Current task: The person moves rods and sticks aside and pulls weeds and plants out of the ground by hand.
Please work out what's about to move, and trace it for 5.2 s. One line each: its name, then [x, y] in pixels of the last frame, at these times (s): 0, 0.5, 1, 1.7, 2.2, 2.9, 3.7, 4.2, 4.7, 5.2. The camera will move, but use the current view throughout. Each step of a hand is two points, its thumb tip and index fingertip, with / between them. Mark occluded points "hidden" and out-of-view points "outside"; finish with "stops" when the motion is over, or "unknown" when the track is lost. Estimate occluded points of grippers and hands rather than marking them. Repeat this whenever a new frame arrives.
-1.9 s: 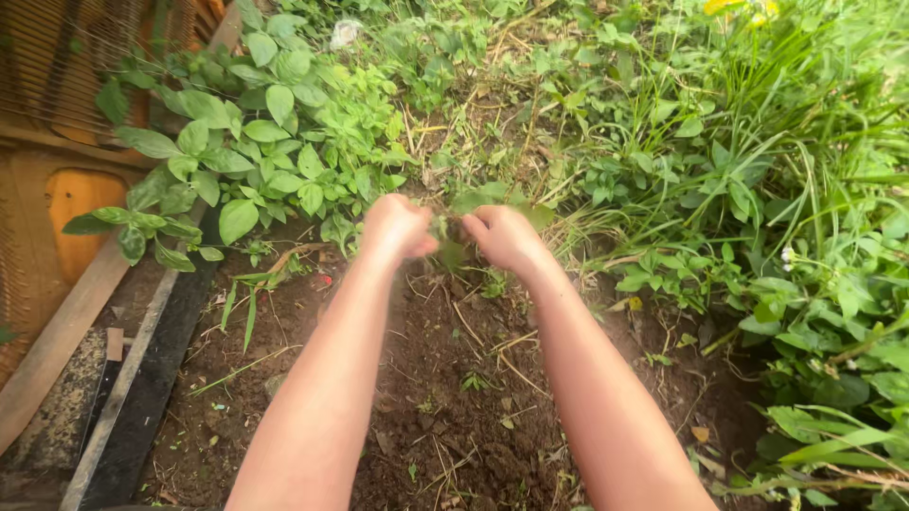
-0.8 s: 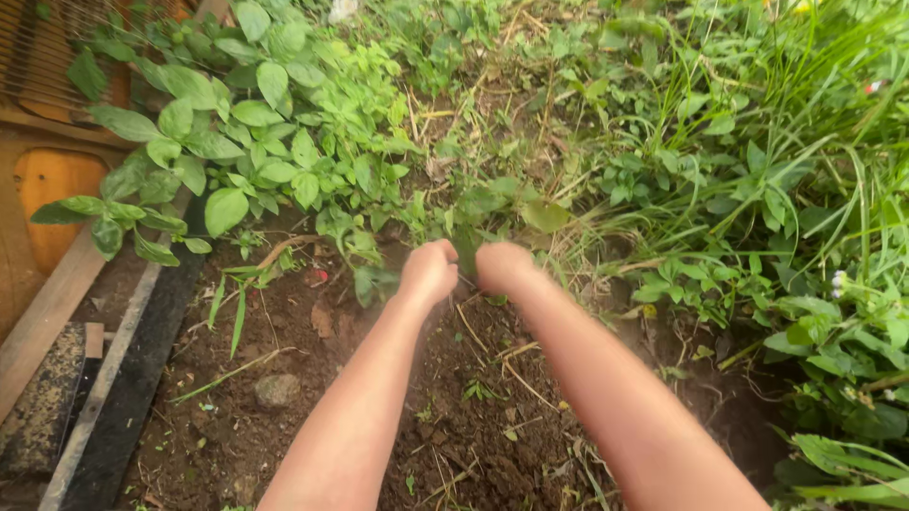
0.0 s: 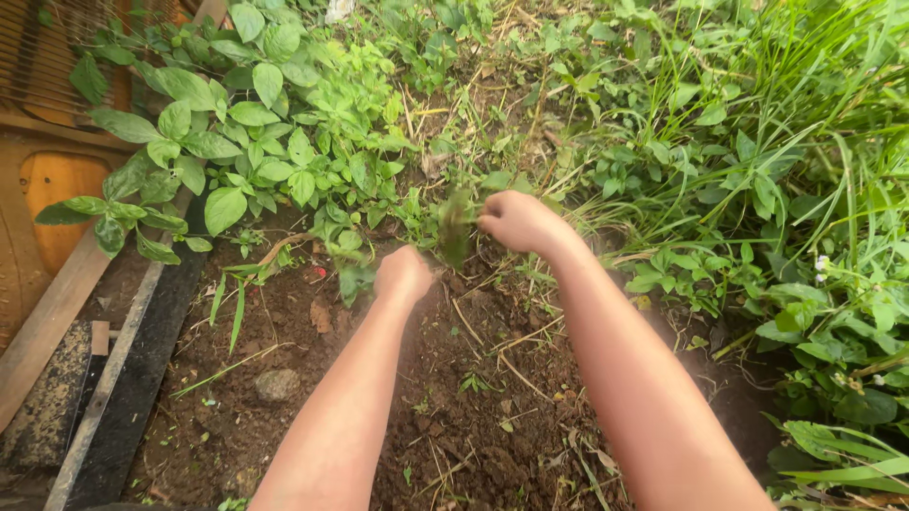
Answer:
long leafy weed with roots: [352, 267] [352, 267] [352, 267] [352, 267] [352, 267] [338, 216] [410, 292] [434, 307] [440, 300] [441, 291]
left hand: [418, 269]/[416, 265] [394, 240]/[373, 218] [387, 239]/[372, 226] [399, 233]/[389, 225] [394, 224]/[390, 236] [395, 234]/[392, 243] [437, 282]/[431, 310] [441, 290]/[454, 323] [458, 317]/[458, 305] [428, 313]/[429, 312]
right hand: [483, 216]/[488, 222] [422, 176]/[427, 178] [419, 244]/[422, 227] [437, 230]/[436, 233] [416, 240]/[424, 229] [426, 238]/[437, 237] [453, 327]/[478, 317] [495, 325]/[491, 327] [463, 315]/[486, 296] [465, 326]/[466, 322]

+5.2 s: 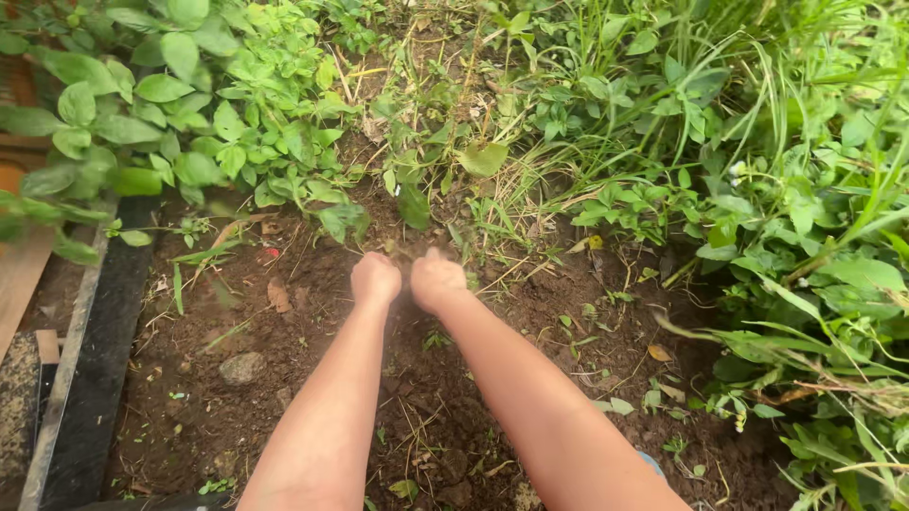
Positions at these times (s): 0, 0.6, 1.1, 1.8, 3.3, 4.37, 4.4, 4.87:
long leafy weed with roots: [345, 223] [360, 212] [363, 210] [338, 213] [286, 204] [338, 174] [348, 175] [387, 124]
left hand: [386, 266]/[388, 266] [380, 243]/[383, 259] [368, 232]/[386, 248] [351, 230]/[371, 246] [301, 218]/[297, 210] [307, 197]/[332, 215] [309, 192]/[340, 210] [372, 165]/[373, 172]
right hand: [422, 274]/[424, 271] [415, 266]/[420, 262] [405, 249]/[412, 244] [387, 247]/[392, 243] [308, 240]/[305, 219] [398, 167]/[391, 184] [401, 171]/[394, 187] [417, 142]/[407, 168]

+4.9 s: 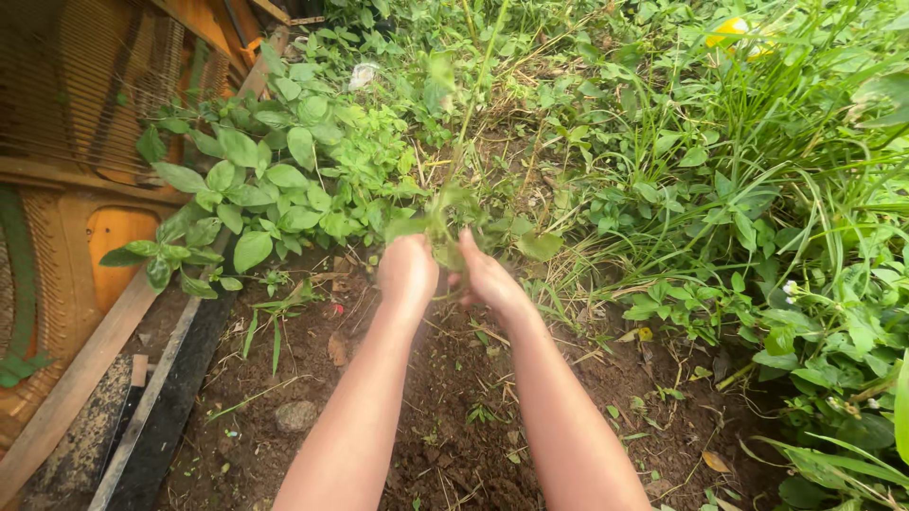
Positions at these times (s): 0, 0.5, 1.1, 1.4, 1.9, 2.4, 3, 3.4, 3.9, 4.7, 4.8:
long leafy weed with roots: [443, 220] [528, 2] hidden hidden hidden hidden hidden hidden hidden hidden hidden
small grass tuft: [526, 292] [526, 292] [526, 292] [528, 291] [522, 298] [517, 317] [540, 320] [527, 332] [510, 333] [471, 304] [468, 310]
left hand: [424, 250]/[424, 255] [445, 167]/[404, 125] [493, 320]/[490, 293] [494, 321]/[489, 297] [499, 324]/[490, 304] [503, 328]/[505, 304] [511, 327]/[511, 327] [509, 327]/[511, 325] [495, 335]/[496, 332] [457, 321]/[458, 318] [462, 323]/[462, 323]
right hand: [466, 236]/[454, 255] [515, 81]/[527, 83] [536, 314]/[522, 279] [527, 314]/[527, 309] [513, 315]/[525, 320] [511, 336]/[516, 335] [553, 341]/[556, 335] [538, 342]/[528, 331] [509, 346]/[502, 340] [477, 315]/[486, 312] [476, 311]/[488, 300]

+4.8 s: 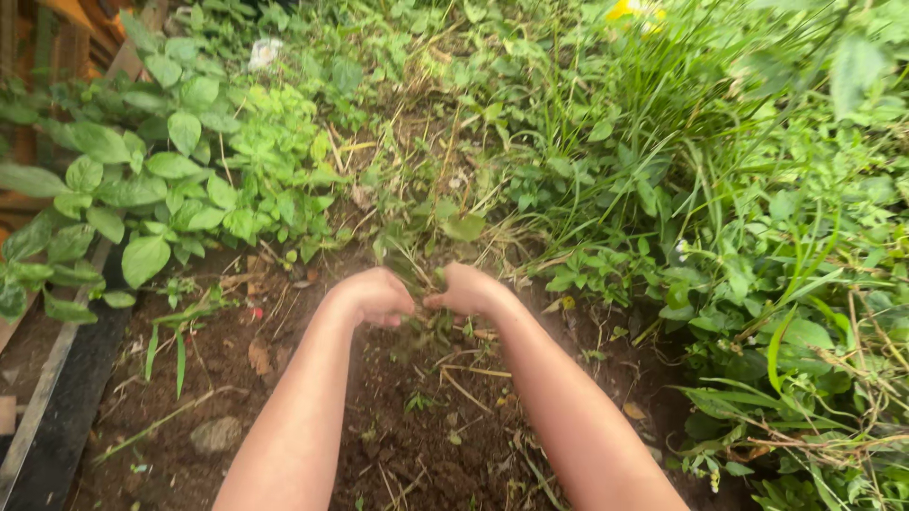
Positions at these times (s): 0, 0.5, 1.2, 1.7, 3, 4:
clump of dry grass stalks: [511, 238] [516, 236] [519, 233] [511, 234] [495, 198] [503, 198]
left hand: [414, 302]/[415, 302] [484, 164]/[472, 146] [490, 258]/[483, 247] [485, 251]/[485, 252] [489, 131]/[469, 129] [488, 190]/[484, 205]
right hand: [426, 289]/[438, 278] [513, 227]/[515, 221] [521, 263]/[524, 267] [505, 270]/[508, 267] [522, 215]/[523, 209] [526, 213]/[527, 207]

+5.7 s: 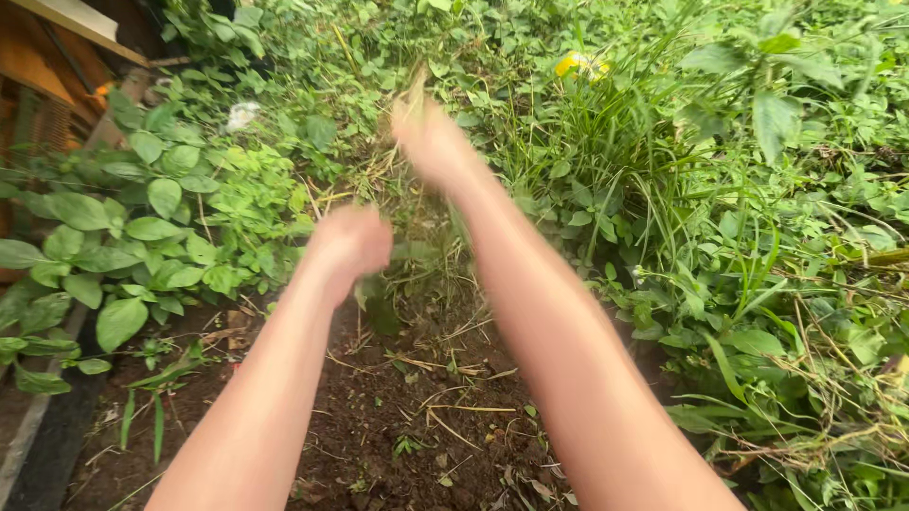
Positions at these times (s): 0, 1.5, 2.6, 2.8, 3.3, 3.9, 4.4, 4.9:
handful of thin weed stems: hidden hidden [414, 278] [414, 278] [414, 278] [409, 287] [402, 297] [410, 279]
left hand: [380, 231]/[383, 233] [383, 275]/[379, 257] [391, 307]/[382, 309] [413, 294]/[413, 290] [398, 298]/[398, 297] [402, 311]/[403, 314] [400, 329]/[401, 333] [373, 297]/[370, 317]
right hand: [412, 121]/[414, 150] [425, 261]/[422, 245] [429, 299]/[434, 306] [429, 300]/[435, 302] [417, 296]/[425, 290] [415, 302]/[419, 297] [413, 302]/[418, 299] [425, 286]/[426, 283]

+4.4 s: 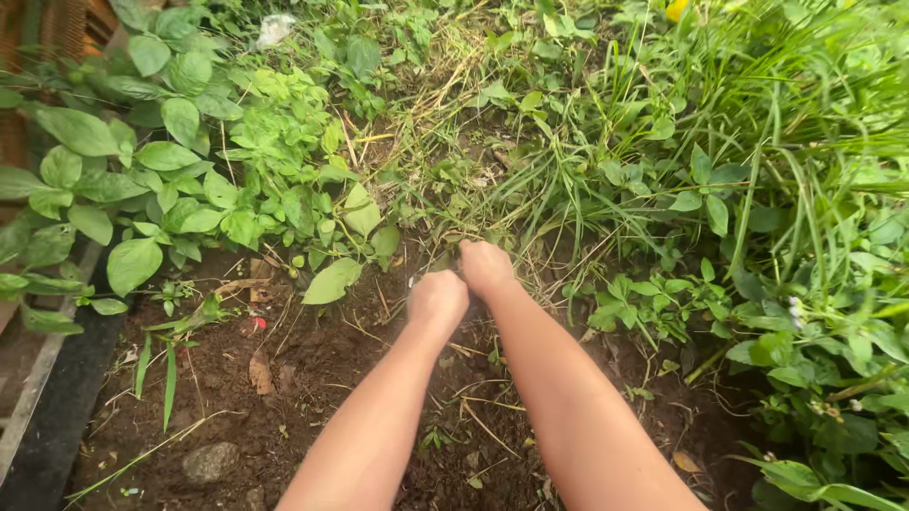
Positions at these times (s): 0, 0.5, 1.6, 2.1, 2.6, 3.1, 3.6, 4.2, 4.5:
handful of thin weed stems: [452, 253] [462, 233] [432, 257] [435, 208] [485, 195] hidden hidden hidden hidden
small weed sprig: hidden hidden hidden hidden hidden [483, 247] [483, 247] [465, 260] [465, 262]
left hand: [449, 291]/[448, 295] [424, 252]/[416, 274] [423, 256]/[421, 275] [435, 257]/[432, 243] [471, 237]/[462, 209] [454, 273]/[448, 267] [462, 292]/[454, 297] [448, 286]/[420, 277] [464, 283]/[442, 274]
right hand: [464, 260]/[469, 258] [479, 244]/[480, 240] [429, 266]/[441, 280] [428, 222]/[434, 223] [501, 190]/[500, 191] [488, 265]/[500, 259] [494, 275]/[491, 277] [485, 241]/[476, 257] [478, 247]/[480, 257]

